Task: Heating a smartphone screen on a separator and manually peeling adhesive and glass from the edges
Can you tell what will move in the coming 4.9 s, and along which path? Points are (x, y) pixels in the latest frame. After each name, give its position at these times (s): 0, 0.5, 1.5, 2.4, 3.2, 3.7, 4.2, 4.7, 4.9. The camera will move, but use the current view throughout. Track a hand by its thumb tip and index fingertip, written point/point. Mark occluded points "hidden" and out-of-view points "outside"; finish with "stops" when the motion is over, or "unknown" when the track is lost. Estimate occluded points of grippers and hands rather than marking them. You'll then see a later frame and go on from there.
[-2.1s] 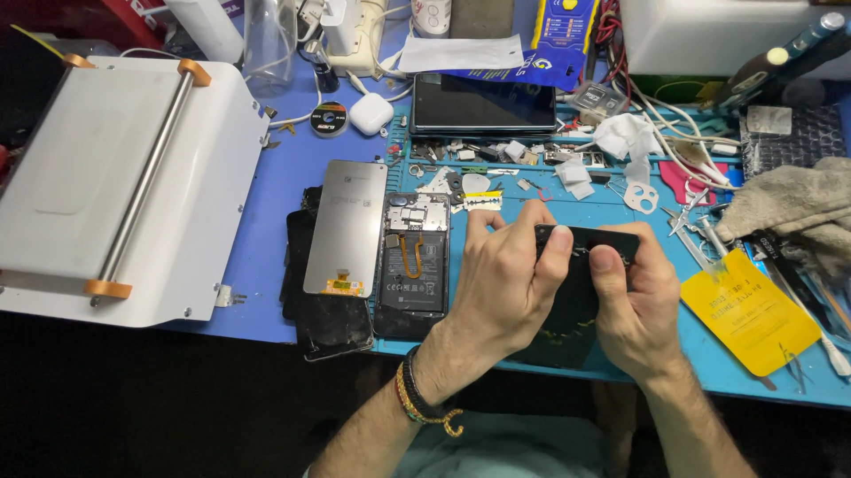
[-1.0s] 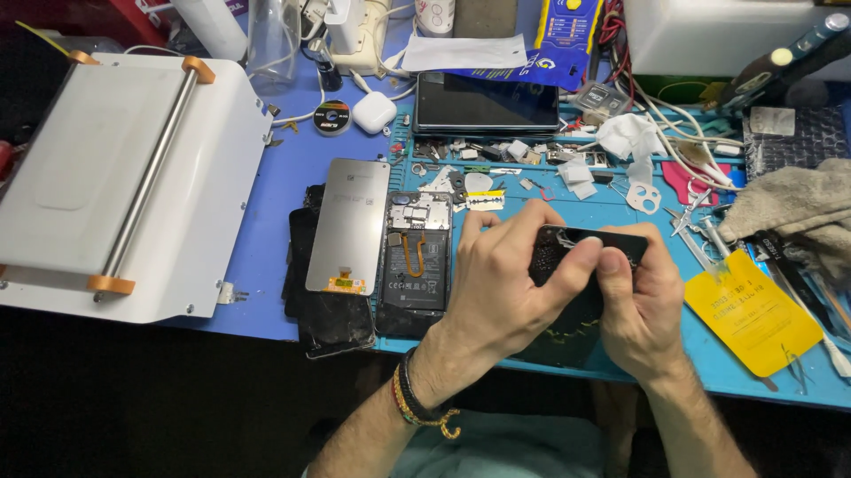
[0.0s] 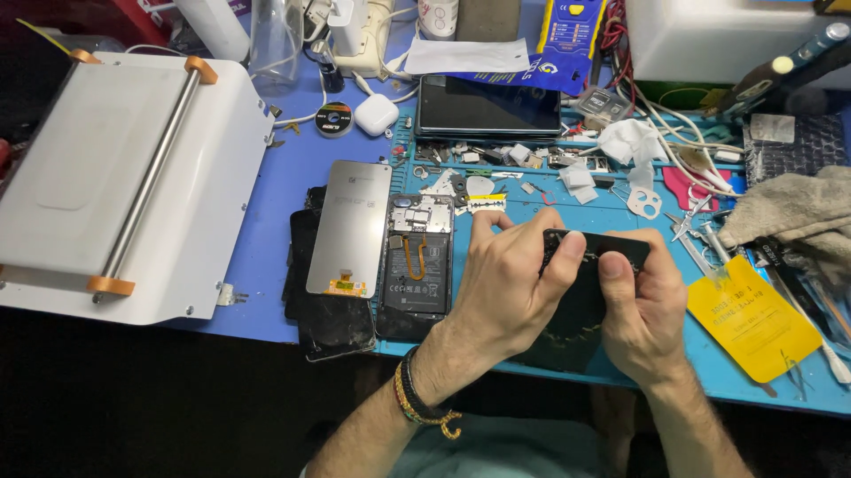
left hand: (579, 239)/(555, 261) (590, 243)/(558, 257) (544, 238)/(543, 275) (523, 234)/(562, 259) (550, 246)/(556, 252) (547, 230)/(540, 268) (573, 234)/(549, 266) (557, 244)/(550, 261) (577, 238)/(549, 263)
right hand: (621, 256)/(604, 254) (612, 262)/(601, 254) (610, 270)/(595, 259) (619, 260)/(600, 260) (617, 260)/(601, 259) (615, 262)/(597, 264) (619, 261)/(602, 259) stops

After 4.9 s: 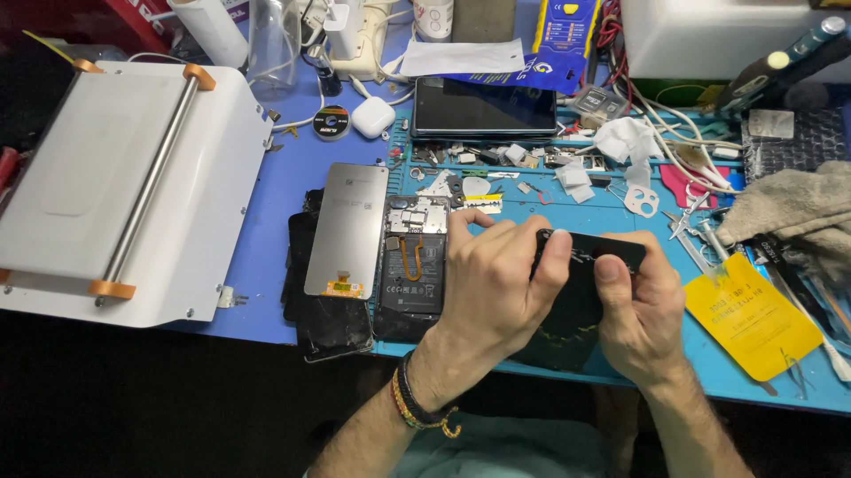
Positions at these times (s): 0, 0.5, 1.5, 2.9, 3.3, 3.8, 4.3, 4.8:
left hand: (564, 238)/(539, 263) (496, 228)/(542, 270) (578, 242)/(544, 260) (564, 237)/(544, 262) (559, 241)/(555, 251) (542, 239)/(566, 229) (572, 233)/(546, 251) (545, 237)/(543, 247)
right hand: (616, 261)/(598, 258) (615, 262)/(595, 258) (609, 263)/(590, 260) (605, 265)/(589, 260) (610, 263)/(599, 262) (610, 255)/(605, 254) (629, 257)/(620, 252) (618, 262)/(620, 251)

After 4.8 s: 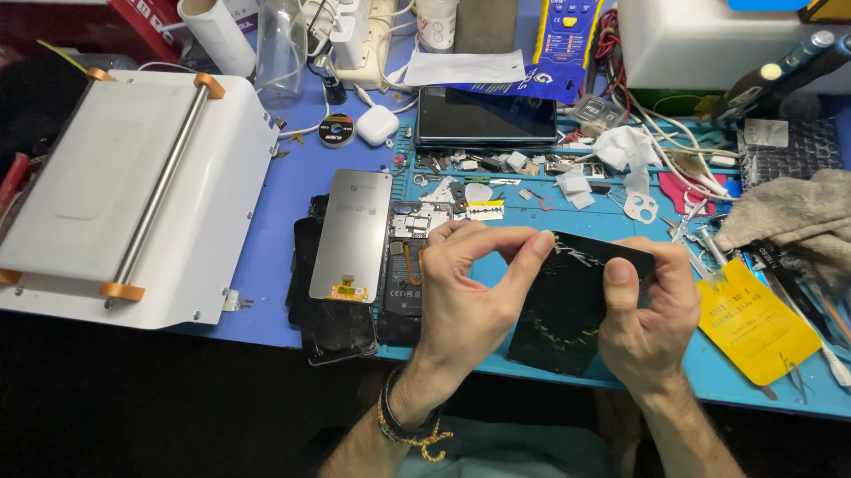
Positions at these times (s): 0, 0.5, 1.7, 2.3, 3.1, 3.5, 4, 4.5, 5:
left hand: (547, 240)/(545, 250) (584, 239)/(551, 251) (501, 214)/(531, 210) (550, 238)/(560, 234) (549, 241)/(560, 235) (551, 235)/(554, 238) (557, 237)/(552, 240) (539, 228)/(559, 232) (557, 245)/(554, 245)

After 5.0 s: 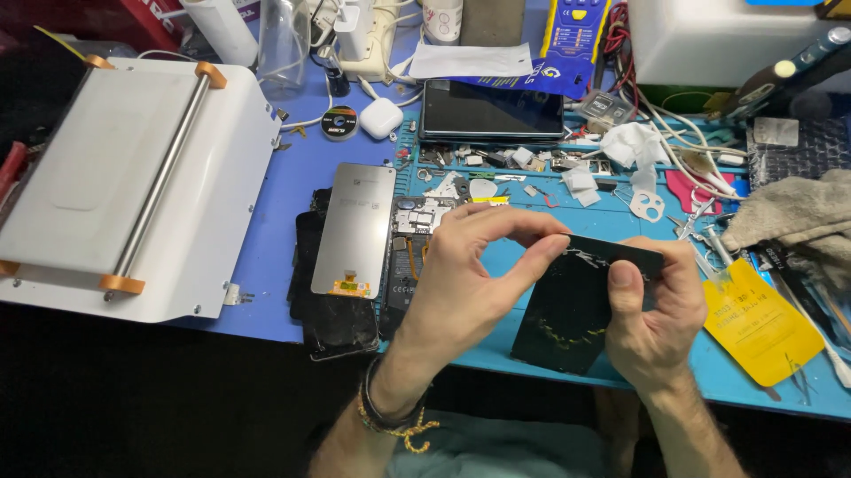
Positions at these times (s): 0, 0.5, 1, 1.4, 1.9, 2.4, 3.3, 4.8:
cracked black phone screen: (586, 304) (585, 305) (587, 306) (568, 293) (553, 289) (558, 299) stops
left hand: (566, 242)/(563, 242) (566, 240)/(561, 241) (567, 233)/(572, 230) (548, 235)/(547, 210) (543, 234)/(499, 178) (539, 267)/(509, 218) (530, 274)/(505, 223) (534, 270)/(501, 215)
right hand: (622, 268)/(627, 256) (621, 267)/(624, 256) (623, 267)/(625, 256) (615, 232)/(590, 228) (604, 239)/(589, 204) (556, 225)/(561, 239) (546, 248)/(559, 245) (561, 220)/(562, 239)

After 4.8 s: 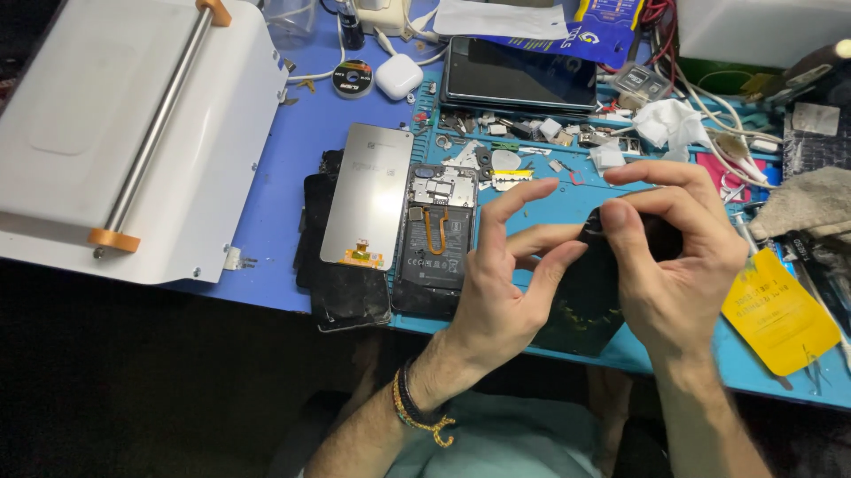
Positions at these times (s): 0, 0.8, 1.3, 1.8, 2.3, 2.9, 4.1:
cracked black phone screen: (600, 280) (603, 281) (609, 281) (614, 285) (617, 285) (613, 284) (605, 280)
left hand: (577, 248)/(547, 186) (573, 244)/(547, 185) (592, 215)/(597, 217) (609, 219)/(619, 223) (616, 216)/(606, 233) (579, 216)/(605, 219) (590, 213)/(597, 211)
right hand: (615, 194)/(610, 215) (632, 217)/(628, 192) (636, 222)/(633, 210) (631, 223)/(634, 212) (630, 229)/(636, 213) (633, 223)/(635, 207) (620, 220)/(624, 201)

